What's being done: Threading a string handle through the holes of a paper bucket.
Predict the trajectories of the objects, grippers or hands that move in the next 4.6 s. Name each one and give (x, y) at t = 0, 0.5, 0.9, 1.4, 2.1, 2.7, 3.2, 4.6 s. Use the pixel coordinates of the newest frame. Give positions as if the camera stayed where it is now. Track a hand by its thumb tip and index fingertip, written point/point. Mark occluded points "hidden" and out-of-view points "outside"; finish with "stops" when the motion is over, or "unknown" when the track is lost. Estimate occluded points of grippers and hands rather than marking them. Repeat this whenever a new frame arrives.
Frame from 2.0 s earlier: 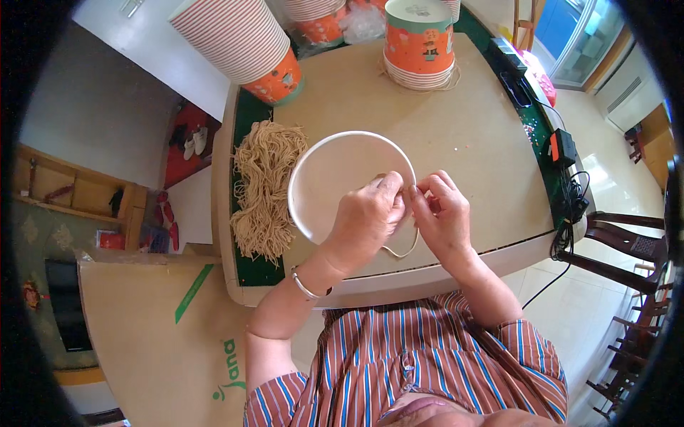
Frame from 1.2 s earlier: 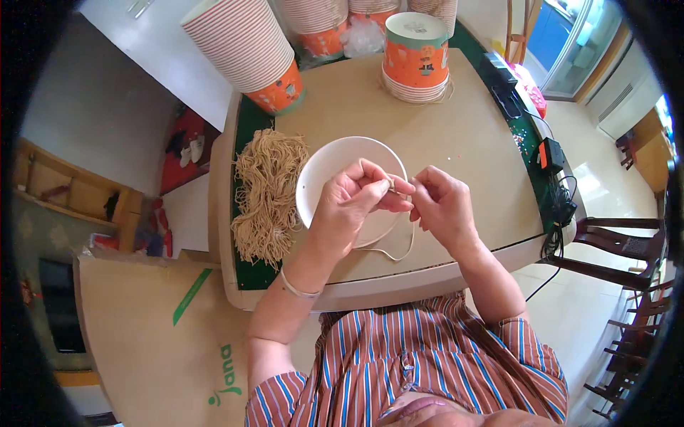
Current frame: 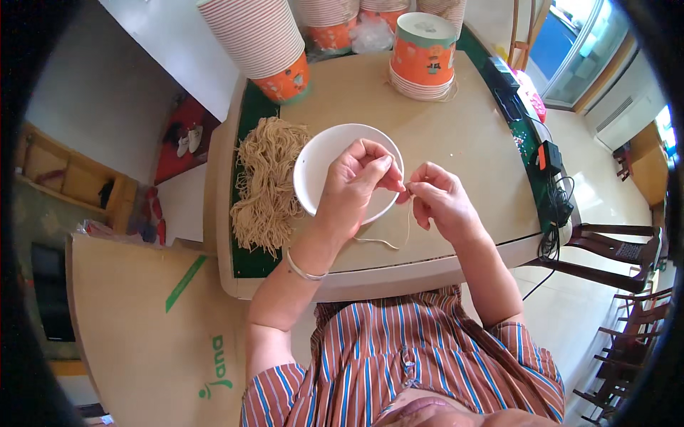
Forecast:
single beige string: (408, 226) (398, 186) (394, 179) (390, 173) (410, 184) (415, 176) (420, 175) (417, 187)
left hand: (384, 158)/(389, 159) (394, 165)/(394, 165) (386, 163)/(391, 155) (401, 184)/(407, 179) (402, 172)/(406, 171) (412, 181)/(414, 171) (412, 176)/(414, 167) (419, 184)/(419, 187)
right hand: (412, 185)/(410, 186) (403, 179)/(396, 170) (397, 170)/(396, 169) (399, 160)/(389, 163) (425, 184)/(427, 175) (423, 174)/(424, 169) (429, 172)/(414, 155) (420, 168)/(418, 161)

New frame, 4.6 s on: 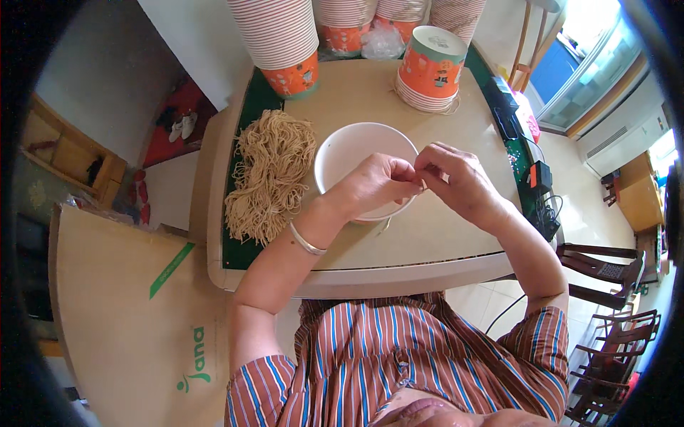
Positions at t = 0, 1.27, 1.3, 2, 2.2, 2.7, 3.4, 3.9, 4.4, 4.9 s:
single beige string: (418, 192) (419, 201) (418, 201) (419, 204) stops
left hand: (419, 190)/(418, 192) (412, 190)/(412, 187) (412, 190)/(412, 187) (415, 206)/(409, 194) (410, 204)/(409, 194) (408, 205)/(408, 199) (406, 197)/(406, 193) (404, 195)/(402, 190) (407, 195)/(408, 188) (399, 196)/(395, 193)
right hand: (422, 174)/(421, 167) (419, 195)/(424, 198) (419, 195)/(423, 198) (418, 195)/(419, 199) stops

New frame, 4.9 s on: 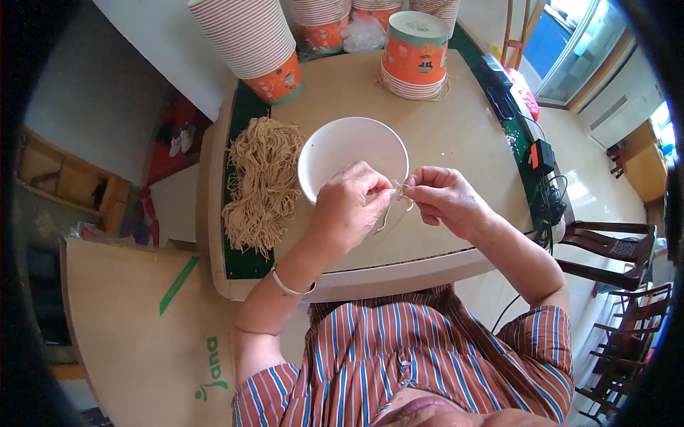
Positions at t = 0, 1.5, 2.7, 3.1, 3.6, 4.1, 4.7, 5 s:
orange paper bucket with white interior: (353, 168) (353, 168) (353, 168) (362, 159) stops
single beige string: (409, 204) (409, 207) (410, 208) (408, 203) (400, 200) stops
left hand: (389, 193)/(384, 191) (390, 186)/(388, 183) (398, 193)/(398, 187) (396, 190)/(394, 185) (395, 188)/(392, 188) (394, 187)/(393, 186) stops

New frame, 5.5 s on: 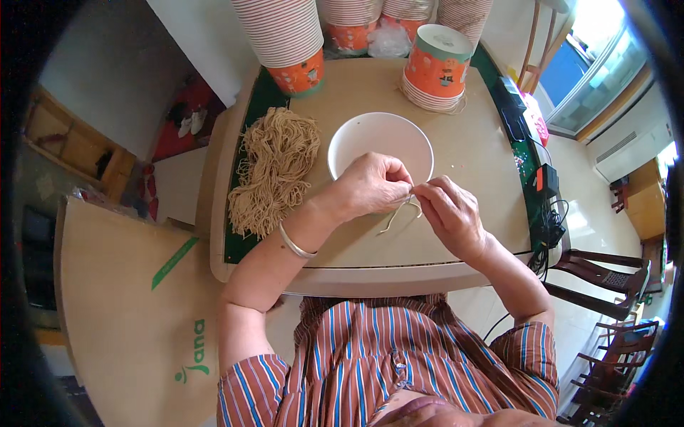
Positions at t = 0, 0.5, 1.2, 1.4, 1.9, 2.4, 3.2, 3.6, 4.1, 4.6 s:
right hand: (421, 201)/(418, 190) (425, 212)/(418, 192) (418, 206)/(418, 195) (418, 198)/(420, 190) (423, 194)/(422, 194) (422, 188)/(421, 194) (423, 184)/(422, 191) (422, 184)/(422, 191) (425, 182)/(417, 181) (413, 189)/(409, 192)

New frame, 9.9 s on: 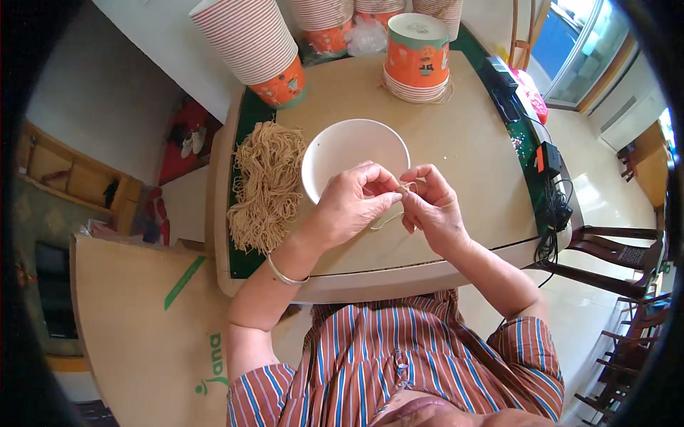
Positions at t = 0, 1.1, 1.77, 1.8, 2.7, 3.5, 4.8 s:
single beige string: (402, 211) (401, 196) (395, 193) (395, 193) (399, 193) (401, 216) (403, 225)
left hand: (395, 198)/(394, 192) (381, 205)/(384, 191) (380, 193)/(382, 186) (379, 192)/(381, 185) (385, 185)/(385, 182) (390, 190)/(387, 187) (389, 210)/(391, 205)
right hand: (402, 190)/(403, 180) (399, 197)/(403, 194) (399, 197)/(398, 199) (400, 197)/(398, 200) (398, 199)/(399, 205) (402, 192)/(398, 196) (405, 196)/(406, 197)

